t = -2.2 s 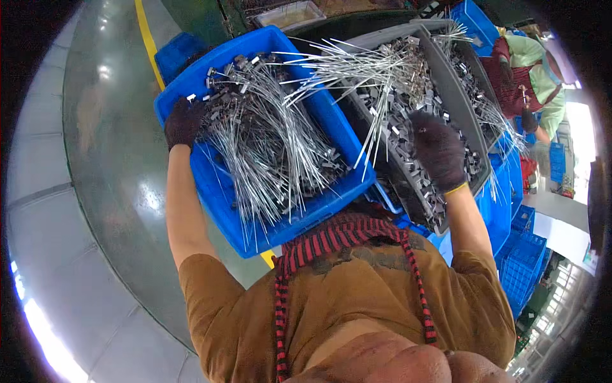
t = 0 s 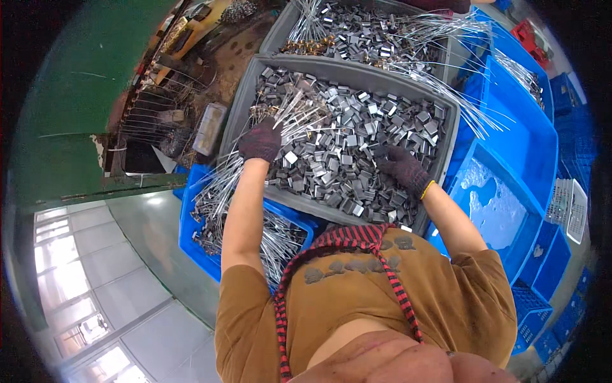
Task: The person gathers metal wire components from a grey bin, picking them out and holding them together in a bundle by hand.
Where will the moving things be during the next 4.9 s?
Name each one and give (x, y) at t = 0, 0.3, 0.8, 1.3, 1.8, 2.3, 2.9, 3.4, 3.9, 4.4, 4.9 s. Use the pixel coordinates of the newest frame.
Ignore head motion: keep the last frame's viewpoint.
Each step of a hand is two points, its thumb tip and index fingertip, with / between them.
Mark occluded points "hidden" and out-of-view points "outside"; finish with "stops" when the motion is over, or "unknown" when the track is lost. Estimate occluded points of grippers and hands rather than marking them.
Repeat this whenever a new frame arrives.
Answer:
bundle of metal wires with brass ends: (298, 119) (323, 144) (326, 149) (320, 130) (311, 121) (350, 204) (327, 210) (329, 218) (329, 223) stops
left hand: (281, 126)/(266, 122) (315, 167)/(303, 149) (311, 172)/(308, 159) (301, 160)/(294, 154) (293, 157)/(287, 154) (335, 229)/(324, 213) (312, 246)/(309, 252) (310, 254)/(305, 259) (313, 262)/(315, 256) stops
right hand: (380, 164)/(377, 157) (380, 157)/(378, 151) (384, 148)/(382, 140) (385, 150)/(382, 143) (385, 149)/(380, 142) (367, 160)/(356, 148) (379, 184)/(369, 175) (365, 203)/(355, 183) (360, 193)/(341, 168) (357, 206)/(343, 191) (370, 209)/(353, 192)

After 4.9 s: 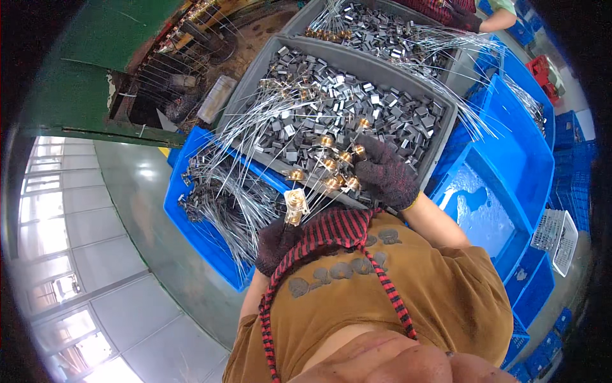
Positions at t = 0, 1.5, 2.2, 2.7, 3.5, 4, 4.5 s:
bundle of metal wires with brass ends: (321, 184) (317, 179) (319, 174) (324, 178) (343, 197) (342, 190) (330, 186)
left hand: (294, 225)/(296, 224) (305, 214)/(301, 212) (302, 213)/(304, 205) (302, 216)/(301, 210) (309, 229)/(308, 210) (311, 217)/(313, 196) (306, 214)/(304, 202)
right hand: (359, 173)/(346, 152) (361, 122)/(366, 114) (378, 138)/(369, 127) (362, 125)/(357, 117) (386, 163)/(378, 153) (364, 93)/(363, 84) (386, 110)/(384, 104)

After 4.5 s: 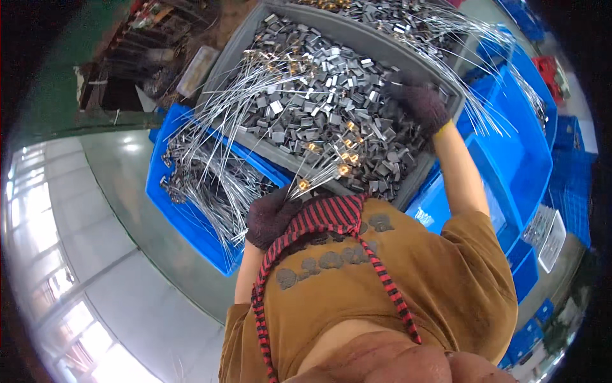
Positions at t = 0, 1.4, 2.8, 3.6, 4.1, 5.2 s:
bundle of metal wires with brass ends: (323, 173) (322, 175) (326, 169) (319, 162) stops
left hand: (296, 203)/(293, 189) (292, 202)/(292, 191) (299, 198)/(301, 190) (304, 192)/(305, 180) (302, 188)/(301, 180) (294, 184)/(296, 181)
right hand: (391, 91)/(388, 84) (362, 168)/(352, 160) (380, 116)/(385, 106) (394, 106)/(389, 97) (365, 169)/(356, 155) (357, 160)/(358, 144)

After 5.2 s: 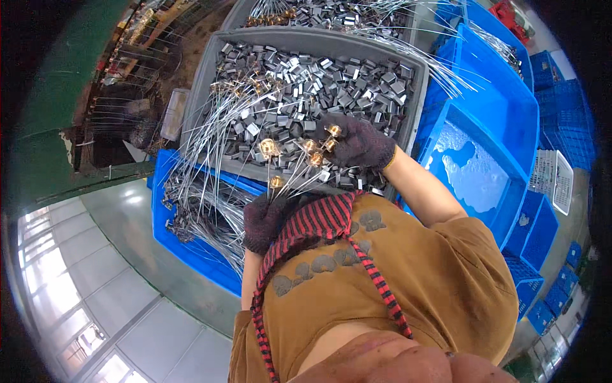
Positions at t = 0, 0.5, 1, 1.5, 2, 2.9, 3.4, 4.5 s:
bundle of metal wires with brass ends: (296, 169) (298, 165) (297, 166) (286, 160) (289, 156) (299, 163) (306, 169) (315, 174)
left hand: (282, 198)/(283, 195) (285, 195)/(283, 194) (284, 196)/(285, 192) (277, 192)/(279, 184) (280, 188)/(283, 190) (291, 194)/(293, 194) (298, 197)/(295, 193) (302, 197)/(299, 189)
right hand: (326, 158)/(325, 143) (353, 148)/(347, 146) (336, 104)/(337, 95) (347, 102)/(346, 96) (332, 124)/(323, 119) (340, 129)/(331, 115) (335, 120)/(330, 108) (365, 148)/(360, 145)

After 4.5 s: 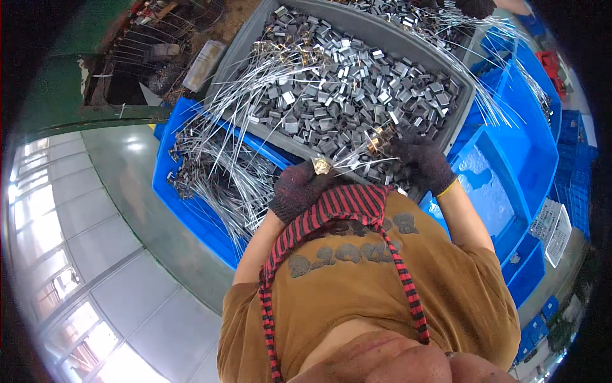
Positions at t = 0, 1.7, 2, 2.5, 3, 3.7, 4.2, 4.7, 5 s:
bundle of metal wires with brass ends: (348, 159) (327, 151) (347, 175) (337, 159) (337, 168) (339, 160) (327, 154) (327, 156) (332, 152)
left hand: (330, 179)/(328, 170) (310, 177)/(308, 159) (341, 190)/(338, 181) (326, 187)/(326, 176) (317, 185)/(322, 176) (333, 182)/(331, 174) (323, 173)/(323, 162) (322, 177)/(323, 168) (314, 166)/(314, 156)
right hand: (403, 148)/(398, 143) (381, 157)/(368, 138) (390, 182)/(379, 167) (404, 151)/(395, 132) (408, 158)/(384, 130) (370, 100)/(378, 93) (391, 92)/(380, 82) (368, 153)/(355, 138) (376, 152)/(364, 135)

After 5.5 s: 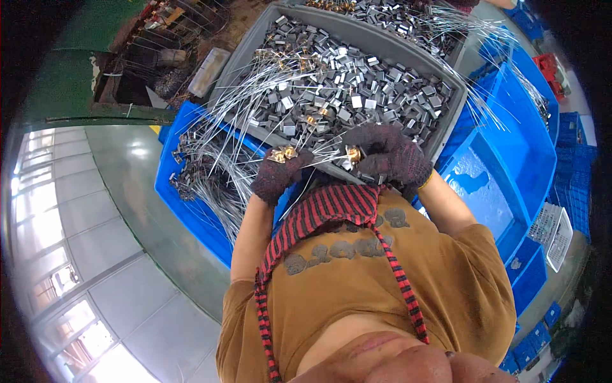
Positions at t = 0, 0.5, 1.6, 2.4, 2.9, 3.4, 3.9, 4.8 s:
bundle of metal wires with brass ends: (320, 158) (317, 173) (333, 152) (345, 150) (324, 143) (325, 149) (337, 153) (329, 149)
left hand: (299, 165)/(309, 155) (325, 173)/(334, 164) (328, 172)/(334, 159) (338, 161)/(332, 157) (315, 158)/(317, 144) (318, 161)/(318, 144) (334, 173)/(334, 156) (327, 156)/(323, 146)
right hand: (359, 168)/(346, 143) (341, 200)/(322, 181) (359, 127)/(354, 114) (354, 105)/(355, 98) (371, 121)/(360, 106) (348, 130)/(345, 115) (382, 123)/(378, 114) (365, 60)/(365, 54)

